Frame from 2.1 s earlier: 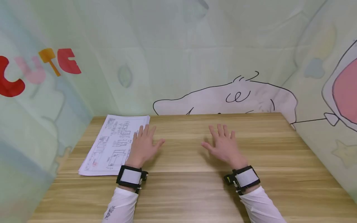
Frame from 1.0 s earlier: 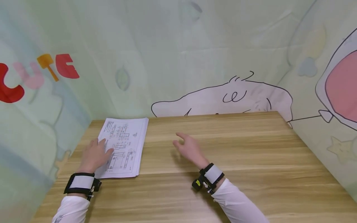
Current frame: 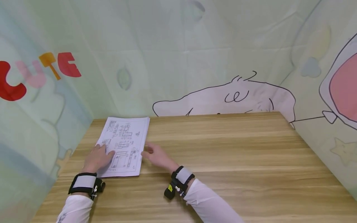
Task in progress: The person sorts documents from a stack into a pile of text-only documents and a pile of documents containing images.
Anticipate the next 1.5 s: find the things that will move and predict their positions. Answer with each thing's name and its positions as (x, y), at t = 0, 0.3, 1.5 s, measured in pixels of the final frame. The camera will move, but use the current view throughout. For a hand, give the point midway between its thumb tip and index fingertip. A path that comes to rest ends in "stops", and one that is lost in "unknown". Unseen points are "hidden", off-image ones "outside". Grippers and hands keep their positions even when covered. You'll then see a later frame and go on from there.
technical drawing sheet with red stamp: (120, 146) (121, 145) (148, 129)
left hand: (113, 148) (116, 148) (129, 136)
right hand: (146, 146) (149, 143) (172, 130)

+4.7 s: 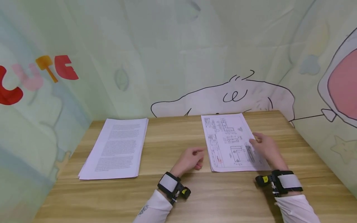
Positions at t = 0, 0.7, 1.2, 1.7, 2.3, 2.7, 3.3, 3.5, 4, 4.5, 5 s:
text-only sheet: (117, 148) (117, 148) (117, 148) (117, 148) (117, 148) (118, 148) (136, 146) (142, 141) (160, 127) (176, 128) (176, 138)
left hand: (208, 150) (153, 130) (132, 135) (104, 147) (105, 151) (108, 152) (127, 150) (131, 148) (145, 134) (163, 134) (162, 143)
right hand: (255, 136) (220, 133) (188, 134) (167, 139) (148, 145) (146, 145) (156, 145) (163, 141) (182, 132) (197, 132) (197, 138)

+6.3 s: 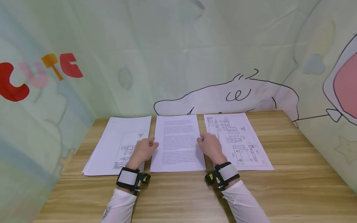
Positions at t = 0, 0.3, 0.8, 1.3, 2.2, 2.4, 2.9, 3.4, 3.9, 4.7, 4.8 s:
sheet with small technical drawing: (119, 145) (119, 145) (119, 145) (119, 144) (122, 144) (124, 144) (136, 143) (148, 134) (161, 121) (202, 117) (208, 117)
left hand: (160, 140) (153, 136) (131, 138) (116, 147) (119, 148) (121, 148) (130, 146) (133, 140) (142, 129) (186, 127) (192, 127)
right hand: (202, 139) (196, 136) (174, 137) (156, 143) (152, 144) (153, 144) (161, 143) (174, 137) (188, 127) (227, 122) (233, 122)

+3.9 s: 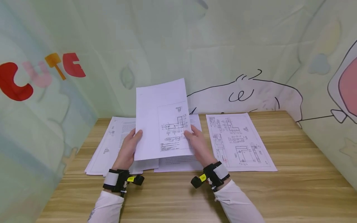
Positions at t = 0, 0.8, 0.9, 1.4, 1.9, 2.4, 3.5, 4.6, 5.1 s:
sheet with small technical drawing: (164, 121) (205, 117) (211, 117) (233, 122) (238, 138) (239, 141) stops
left hand: (145, 129) (188, 127) (195, 127) (215, 135) (220, 149) (221, 152) (209, 144) (144, 133) (125, 143)
right hand: (190, 127) (229, 122) (236, 122) (259, 124) (260, 136) (265, 137) (258, 137) (203, 126) (179, 134)

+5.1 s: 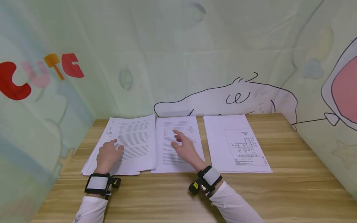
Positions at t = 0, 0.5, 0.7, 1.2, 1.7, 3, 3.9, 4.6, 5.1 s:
text-only sheet: (131, 144) (131, 144) (132, 144) (135, 144) (142, 135) (177, 137) (178, 143) stops
left hand: (123, 143) (119, 146) (120, 145) (120, 144) (124, 138) (163, 138) (161, 140) (142, 132) (120, 139)
right hand: (177, 135) (162, 139) (160, 139) (160, 144) (167, 138) (200, 140) (203, 142) (189, 139) (165, 140)

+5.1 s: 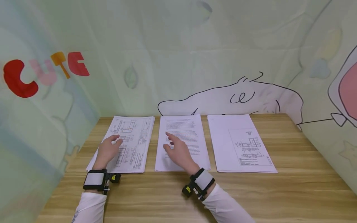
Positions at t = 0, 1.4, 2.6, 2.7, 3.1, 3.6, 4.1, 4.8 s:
full-page technical drawing sheet: (124, 144) (124, 143) (136, 142) (138, 141) (146, 135) (161, 124) (179, 118) (220, 118)
left hand: (125, 137) (117, 146) (131, 144) (131, 144) (132, 140) (141, 129) (163, 126) (206, 130)
right hand: (169, 138) (150, 146) (158, 144) (160, 143) (169, 137) (185, 129) (200, 126) (245, 123)

